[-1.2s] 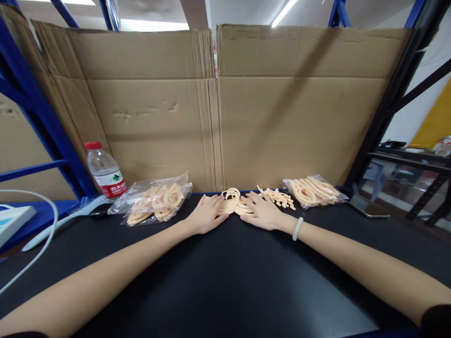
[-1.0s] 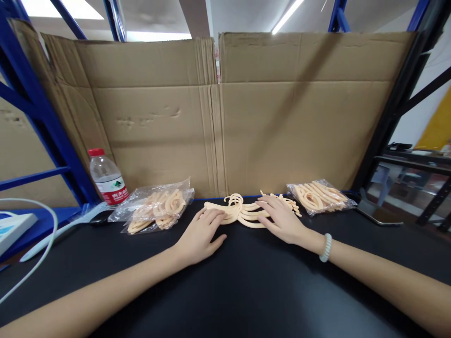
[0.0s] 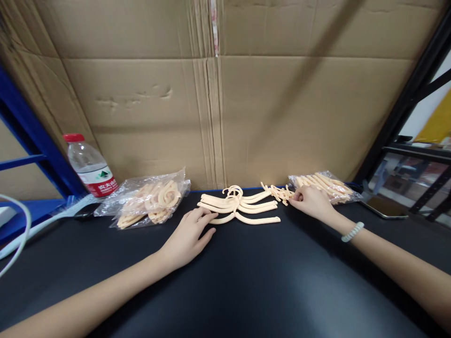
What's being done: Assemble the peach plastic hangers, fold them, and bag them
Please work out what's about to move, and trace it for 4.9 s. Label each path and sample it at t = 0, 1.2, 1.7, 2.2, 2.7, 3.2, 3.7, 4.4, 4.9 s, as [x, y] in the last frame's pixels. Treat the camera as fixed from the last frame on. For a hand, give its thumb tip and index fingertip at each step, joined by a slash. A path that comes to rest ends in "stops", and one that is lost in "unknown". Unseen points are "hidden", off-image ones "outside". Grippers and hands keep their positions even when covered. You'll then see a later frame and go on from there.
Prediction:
peach plastic hanger: [235, 215] [234, 205] [230, 205] [225, 200] [225, 202] [227, 206] [225, 200] [218, 200] [233, 237]
small peach hanger end hook: [291, 198] [287, 187] [281, 186] [282, 191] [282, 196] [279, 196] [286, 198] [284, 210] [303, 238]
left hand: [213, 228]/[221, 218] [213, 223]/[216, 222] [210, 221]/[215, 217] [208, 218]/[215, 212] [209, 219]/[215, 214] [209, 220]/[216, 215] [210, 220]/[216, 214] [208, 224]/[209, 223] [209, 249]/[209, 253]
right hand: [293, 199]/[297, 205] [298, 191]/[296, 187] [284, 200]/[282, 195] [276, 207]/[281, 207] [276, 207]/[276, 210] [272, 207]/[276, 212] [273, 204]/[281, 206] [296, 211]/[291, 208] [315, 238]/[309, 238]

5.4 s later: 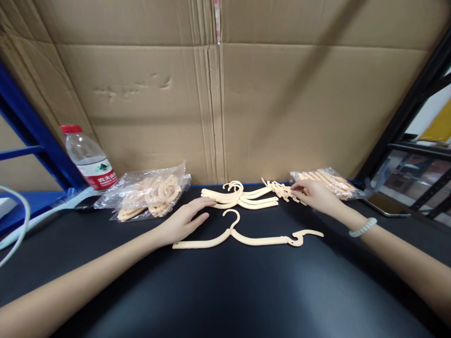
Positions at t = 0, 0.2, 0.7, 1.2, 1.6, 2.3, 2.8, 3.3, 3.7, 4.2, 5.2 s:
peach plastic hanger: [238, 202] [238, 202] [236, 204] [237, 204] [237, 194] [232, 192] [236, 196] [236, 197] [234, 193] [233, 188] [232, 228]
small peach hanger end hook: hidden hidden [278, 189] [281, 183] [287, 185] [294, 187] [287, 191] [286, 191] [290, 186] [296, 187] [302, 225]
left hand: [207, 213]/[217, 204] [206, 210]/[215, 203] [205, 209]/[211, 206] [204, 209]/[209, 210] [202, 205]/[205, 205] [201, 206]/[202, 205] [203, 208]/[206, 207] [203, 208]/[206, 207] [204, 209]/[206, 208] [204, 212]/[209, 209] [177, 249]/[176, 256]
right hand: [292, 191]/[290, 193] [284, 194]/[279, 195] [282, 195]/[276, 196] [293, 183]/[292, 182] [292, 183]/[292, 183] [283, 193]/[282, 195] [281, 198]/[285, 200] [278, 202]/[282, 202] [278, 199]/[283, 197] [283, 193]/[287, 192] [308, 228]/[305, 225]

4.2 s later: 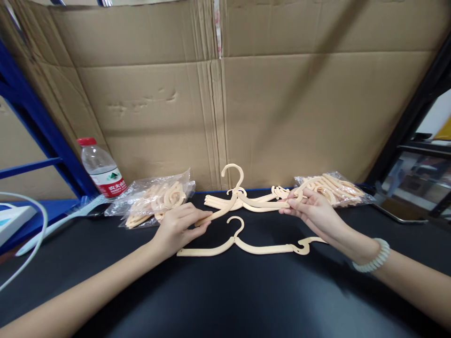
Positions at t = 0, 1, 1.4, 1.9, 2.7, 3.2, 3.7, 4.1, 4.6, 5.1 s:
peach plastic hanger: [236, 194] [232, 238] [236, 254] [237, 243] stops
peach plastic hanger: [241, 202] [241, 202] [241, 202] [241, 202] [241, 202] [241, 202] [234, 211] [232, 195] [238, 198] [234, 199]
small peach hanger end hook: [300, 193] [300, 238] [309, 253] [304, 240] stops
small peach hanger end hook: hidden hidden hidden hidden hidden [286, 194] [300, 183] [296, 187] [296, 179] [302, 186]
left hand: [208, 220]/[213, 216] [181, 256]/[180, 263] [188, 264]/[188, 273] [193, 252]/[193, 254] [205, 214]/[215, 203] [204, 211]/[214, 202] [203, 213]/[208, 215] [201, 210]/[203, 210] [206, 220]/[208, 208] [205, 218]/[213, 213]
right hand: [286, 200]/[291, 198] [314, 236]/[311, 233] [316, 248]/[315, 247] [310, 237]/[310, 235] [291, 200]/[280, 201] [285, 204]/[279, 208] [298, 180]/[295, 181] [299, 182]/[294, 185] [290, 194]/[294, 193] [292, 196]/[293, 198]

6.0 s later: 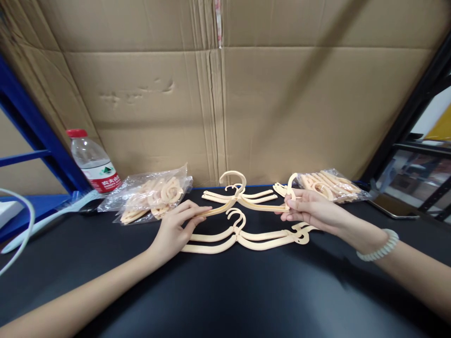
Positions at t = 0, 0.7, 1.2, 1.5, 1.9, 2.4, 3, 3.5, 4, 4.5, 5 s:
peach plastic hanger: [237, 196] [226, 195] [237, 246] [237, 240] [237, 234] stops
peach plastic hanger: [240, 198] [240, 198] [240, 198] [240, 198] [240, 198] [240, 198] [240, 199] [239, 195] [228, 188] [229, 197] [233, 198]
small peach hanger end hook: [291, 190] [297, 195] [319, 241] [311, 237] [306, 229] stops
small peach hanger end hook: hidden hidden hidden hidden hidden hidden [288, 191] [292, 180] [300, 168] [300, 190] [297, 190]
left hand: [203, 215]/[213, 210] [193, 214]/[197, 210] [181, 263]/[183, 273] [188, 250]/[189, 262] [192, 242]/[193, 245] [198, 225]/[200, 223] [208, 202]/[215, 199] [217, 196]/[217, 198] [204, 211]/[209, 204] [206, 214]/[212, 211] [204, 216]/[213, 212]
right hand: [283, 202]/[290, 202] [297, 191]/[295, 190] [324, 244]/[316, 240] [313, 238]/[312, 239] [307, 228]/[308, 228] [304, 190]/[300, 192] [292, 196]/[288, 196] [301, 180]/[303, 180] [298, 180]/[299, 183] [289, 194]/[290, 193] [287, 199]/[290, 201]

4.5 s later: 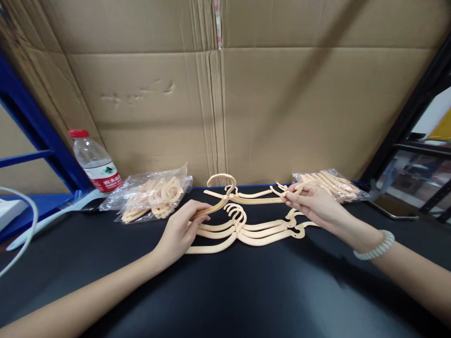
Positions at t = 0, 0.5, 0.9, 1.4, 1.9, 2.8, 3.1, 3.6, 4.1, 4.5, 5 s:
peach plastic hanger: [228, 196] [231, 198] [233, 200] [227, 196] [226, 190] [242, 247] [237, 238] [236, 232] stops
peach plastic hanger: [236, 194] [236, 194] [236, 194] [236, 194] [236, 194] [236, 194] [236, 194] [236, 194] [236, 194] [238, 194] [239, 180]
small peach hanger end hook: [298, 191] [295, 190] [291, 192] [293, 191] [298, 191] [312, 238] [307, 233] stops
small peach hanger end hook: hidden hidden hidden hidden hidden hidden hidden hidden [290, 191] [290, 189] [294, 179]
left hand: [205, 213]/[211, 211] [204, 215]/[212, 212] [203, 215]/[213, 212] [201, 216]/[214, 212] [201, 215]/[213, 208] [204, 263]/[200, 271] [202, 247]/[198, 254] [206, 241]/[203, 240] [212, 196]/[219, 194] [228, 195]/[228, 190] [225, 179]/[224, 180]
right hand: [287, 194]/[288, 193] [285, 199]/[288, 201] [282, 205]/[285, 203] [280, 201]/[285, 200] [283, 197]/[285, 196] [316, 235]/[317, 234] [310, 231]/[314, 230] [297, 196]/[300, 200] [288, 192]/[285, 194] [285, 194]/[289, 196] [295, 178]/[292, 181]

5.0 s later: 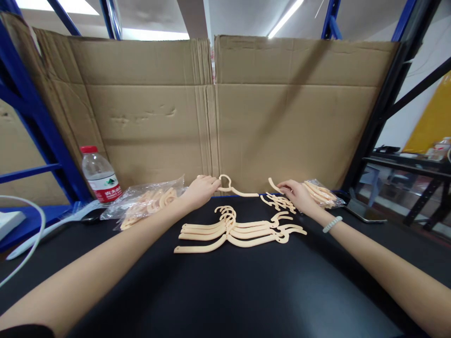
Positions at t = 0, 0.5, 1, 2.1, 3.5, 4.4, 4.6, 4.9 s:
peach plastic hanger: [230, 189] [222, 189] [214, 200] [217, 205] [217, 207] [221, 212] [220, 205] [211, 195]
small peach hanger end hook: [280, 189] [283, 184] [271, 190] [274, 209] [277, 206] [271, 209] [275, 204] [280, 201]
left hand: [219, 189]/[219, 190] [207, 204]/[207, 204] [202, 220]/[201, 217] [206, 222]/[205, 220] [204, 223]/[205, 223] [204, 224]/[206, 227] [205, 225]/[206, 225] [202, 218]/[200, 218]
right hand: [281, 188]/[279, 190] [279, 182]/[284, 190] [266, 203]/[270, 203] [269, 214]/[273, 218] [270, 208]/[272, 215] [264, 219]/[270, 223] [263, 218]/[270, 221] [275, 202]/[271, 204]

